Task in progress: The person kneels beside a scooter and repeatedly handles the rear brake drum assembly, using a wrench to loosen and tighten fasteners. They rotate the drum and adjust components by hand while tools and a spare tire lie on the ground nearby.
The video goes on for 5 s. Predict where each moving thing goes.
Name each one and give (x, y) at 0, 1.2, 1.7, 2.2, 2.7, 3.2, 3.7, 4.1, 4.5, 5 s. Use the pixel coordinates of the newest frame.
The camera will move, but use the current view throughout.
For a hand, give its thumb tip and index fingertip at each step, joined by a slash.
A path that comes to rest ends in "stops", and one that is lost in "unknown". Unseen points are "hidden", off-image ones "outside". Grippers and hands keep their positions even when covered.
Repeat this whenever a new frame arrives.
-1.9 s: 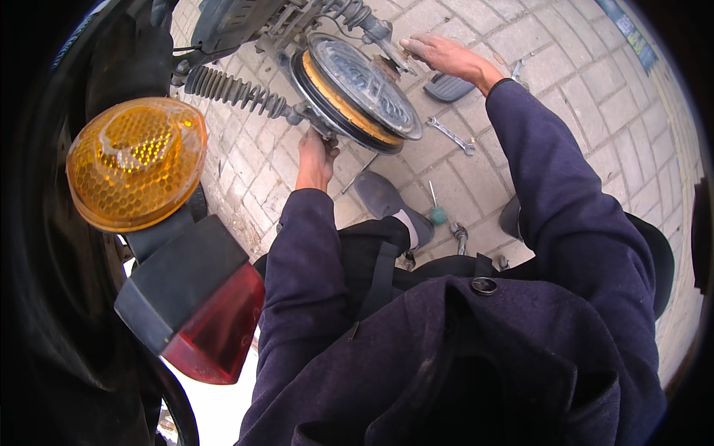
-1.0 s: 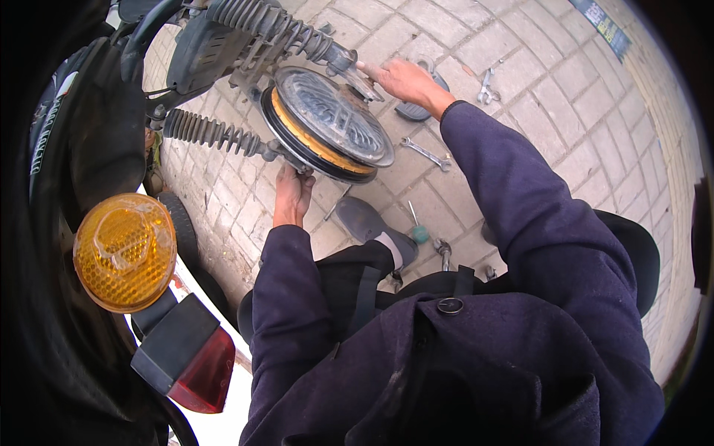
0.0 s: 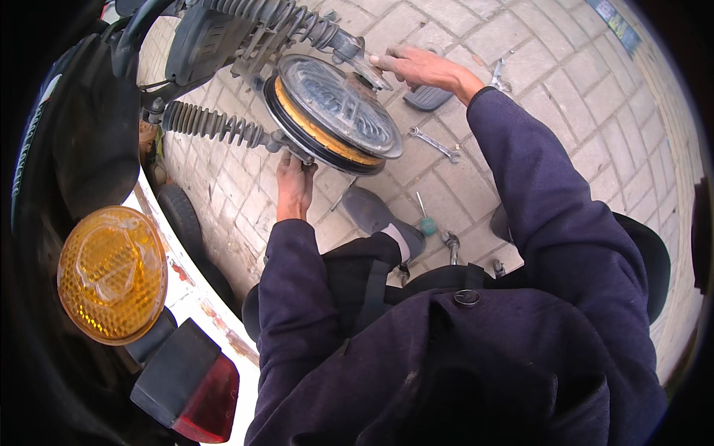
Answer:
small axle nut: (385, 69) hidden (384, 70) hidden hidden hidden (380, 67) (387, 56) (380, 59) (372, 61)
left hand: (298, 146)/(303, 142) (295, 145)/(304, 144) (298, 144)/(309, 149) (297, 143)/(310, 145) (298, 142)/(309, 142) (301, 141)/(310, 141) (301, 139)/(312, 135) (303, 138)/(313, 133) (299, 152)/(307, 150) (278, 219)/(283, 207)
right hand: (372, 57)/(393, 72) (369, 54)/(393, 75) (371, 61)/(386, 70) (366, 55)/(383, 66) (371, 58)/(383, 66) (370, 55)/(383, 67) (380, 57)/(380, 65) (383, 45)/(394, 66) (370, 50)/(380, 69) (364, 58)/(373, 68)

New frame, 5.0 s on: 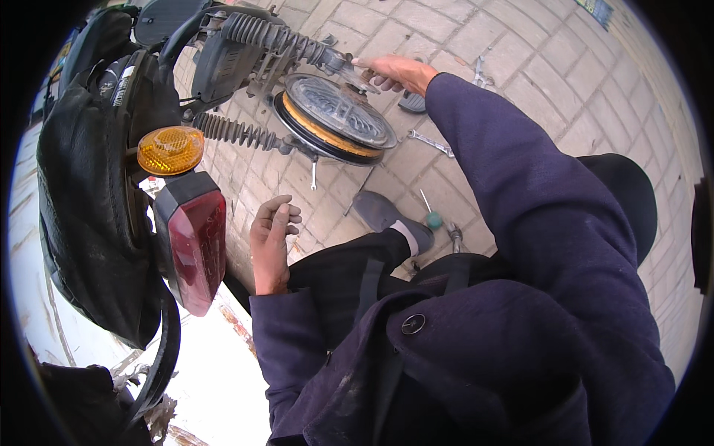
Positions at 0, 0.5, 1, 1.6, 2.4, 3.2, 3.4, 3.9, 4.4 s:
left hand: (289, 205)/(294, 197) (391, 200)/(383, 178) (399, 198)/(393, 174) unknown

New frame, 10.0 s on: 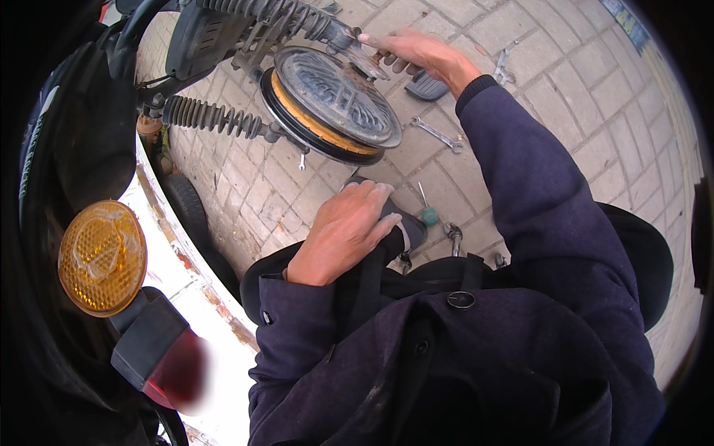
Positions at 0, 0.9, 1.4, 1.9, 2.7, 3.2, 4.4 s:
right hand: (367, 48)/(382, 59) (367, 45)/(384, 56) (370, 46)/(387, 61) (373, 47)/(379, 53) (381, 37)/(383, 42) (370, 65)/(375, 60) (374, 52)/(374, 54)

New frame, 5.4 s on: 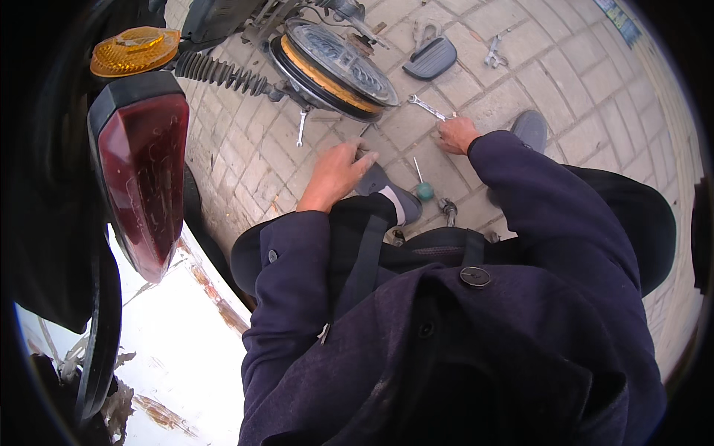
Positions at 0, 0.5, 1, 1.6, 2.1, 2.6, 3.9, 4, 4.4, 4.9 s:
small metal bolt with washer: hidden hidden hidden (415, 104) (404, 116) (392, 106) (415, 88) (416, 90) (390, 85) (392, 100)
left hand: (375, 156)/(363, 152) (402, 171)/(394, 149) (395, 170)/(386, 152) (400, 123)/(399, 120) (391, 110)/(400, 107) (377, 99)/(389, 97) (329, 66)/(308, 81) (330, 56)/(318, 70) (335, 70)/(304, 80) (335, 75)/(302, 86)
right hand: (441, 139)/(446, 133) (403, 97)/(402, 93) (401, 107)/(403, 103) (420, 101)/(417, 108) (416, 108)/(412, 120) (407, 102)/(402, 100) (418, 88)/(415, 86) (417, 90)/(414, 87) (391, 83)/(387, 80) (392, 87)/(389, 86)

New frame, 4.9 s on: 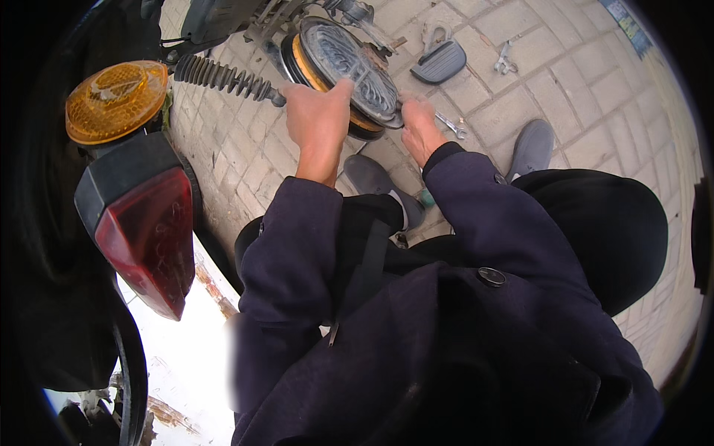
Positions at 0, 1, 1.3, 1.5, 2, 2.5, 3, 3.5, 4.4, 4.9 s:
small metal bolt with washer: (399, 105) (394, 58) (394, 58) (393, 58) (387, 55) (389, 56) (395, 61) stops
left hand: (343, 82)/(308, 90) (348, 77)/(296, 81) (349, 77)/(299, 81) (350, 76)/(299, 81) (352, 77)/(306, 88) (353, 85)/(311, 96) (358, 90)/(316, 95) stops
right hand: (400, 92)/(397, 90) (396, 58)/(402, 55) (392, 55)/(397, 53) (393, 51)/(399, 50) (389, 46)/(397, 47) (389, 52)/(398, 49) (399, 61)/(402, 56) (402, 58)/(402, 54) stops

